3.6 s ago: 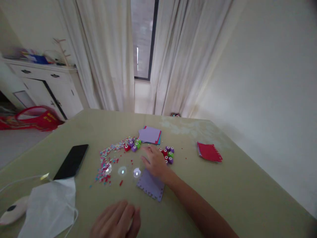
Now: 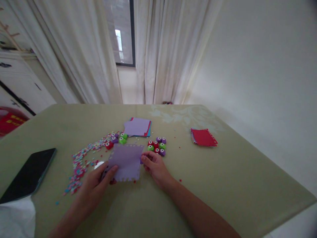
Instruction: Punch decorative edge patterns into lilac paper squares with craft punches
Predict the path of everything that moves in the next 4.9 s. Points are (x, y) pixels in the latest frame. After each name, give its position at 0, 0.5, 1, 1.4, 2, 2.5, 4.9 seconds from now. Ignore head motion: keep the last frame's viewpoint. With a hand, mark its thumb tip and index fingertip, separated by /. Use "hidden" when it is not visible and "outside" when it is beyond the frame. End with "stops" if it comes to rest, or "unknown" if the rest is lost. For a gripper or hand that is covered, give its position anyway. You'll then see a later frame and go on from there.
lilac paper square with punched edges: (126, 163) (125, 163) (125, 162) (120, 165) (117, 162) (117, 164) (121, 168)
purple craft punch: (142, 159) (142, 161) (142, 160) (139, 165) (130, 173) (131, 171) hidden
left hand: (119, 168)/(114, 177) (119, 167)/(114, 177) (120, 167)/(116, 176) (119, 167)/(116, 166) (123, 168)/(124, 171) (124, 170)/(126, 170) (119, 173)/(126, 177)
right hand: (140, 157)/(141, 158) (141, 157)/(139, 160) (139, 159)/(140, 158) (133, 173)/(134, 164) (131, 173)/(132, 169) (130, 170)/(130, 173) (110, 149)/(107, 147)

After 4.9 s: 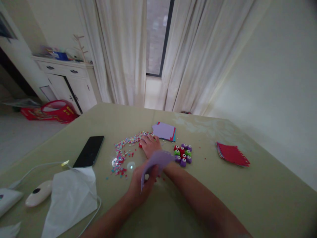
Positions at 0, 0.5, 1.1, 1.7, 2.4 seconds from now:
lilac paper square with punched edges: (156, 163) (150, 157) (151, 162) stops
red craft punch: (141, 145) (172, 165) (171, 168) (172, 168) (170, 170)
left hand: (156, 165)/(159, 172) (154, 162)/(153, 168) (157, 169)/(155, 170) (156, 169)/(154, 170) (155, 170)/(153, 168)
right hand: (142, 145)/(139, 143) (171, 172)/(172, 167) (168, 173)/(170, 168) (167, 173)/(170, 168) (165, 175)/(169, 170)

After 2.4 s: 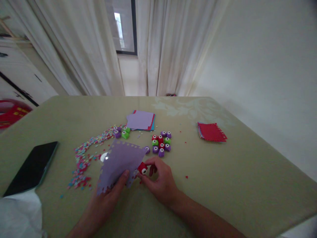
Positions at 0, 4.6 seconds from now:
lilac paper square with punched edges: (120, 163) (125, 170)
left hand: (126, 171)/(126, 168) (135, 179)/(138, 178)
right hand: (139, 175)/(144, 167) (136, 186)/(136, 181)

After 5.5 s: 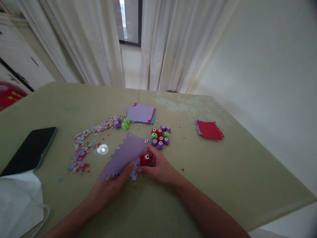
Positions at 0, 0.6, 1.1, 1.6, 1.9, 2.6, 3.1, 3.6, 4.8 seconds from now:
red craft punch: (145, 159) (145, 159) (144, 159) (143, 156) (143, 156) (140, 158) (138, 154) (139, 157) (142, 164)
left hand: (131, 163)/(134, 159) (130, 158)/(133, 160) (131, 160)/(133, 154) (128, 159)/(131, 154) (129, 158)/(130, 153) (129, 158)/(134, 157) (131, 159)/(134, 157) (132, 161)/(134, 163) (138, 170)/(133, 178)
right hand: (137, 173)/(137, 151) (137, 177)/(140, 158) (138, 174)/(140, 150) (139, 170)/(142, 146) (139, 170)/(142, 147) (137, 171)/(141, 150) (137, 166)/(138, 151) (136, 169)/(138, 160) (138, 160)/(146, 170)

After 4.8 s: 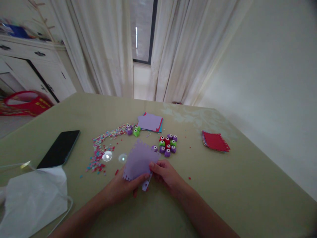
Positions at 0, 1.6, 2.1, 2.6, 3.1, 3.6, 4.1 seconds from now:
lilac paper square with punched edges: (140, 161) (146, 167) (139, 164) (132, 161) (130, 155) (132, 158) (135, 155)
red craft punch: (152, 168) hidden hidden hidden (162, 155) stops
green craft punch: (138, 129) (138, 129) (144, 139) (151, 151) (160, 165) (154, 173) (154, 172)
right hand: (149, 163)/(155, 175) (156, 150)/(151, 147) (134, 137)/(133, 137) (146, 154)/(143, 149) (156, 169)/(158, 158) (148, 181)/(153, 169) (152, 179)/(155, 171)

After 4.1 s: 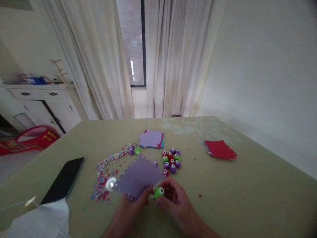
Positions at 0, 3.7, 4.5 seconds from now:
lilac paper square with punched edges: (138, 177) (133, 176) (134, 170)
green craft punch: (158, 192) (153, 185) (157, 181)
left hand: (148, 186)/(147, 195) (144, 184)/(139, 201) (145, 183)/(142, 200)
right hand: (157, 201)/(160, 191) (146, 197)/(148, 179) (151, 186)/(155, 184)

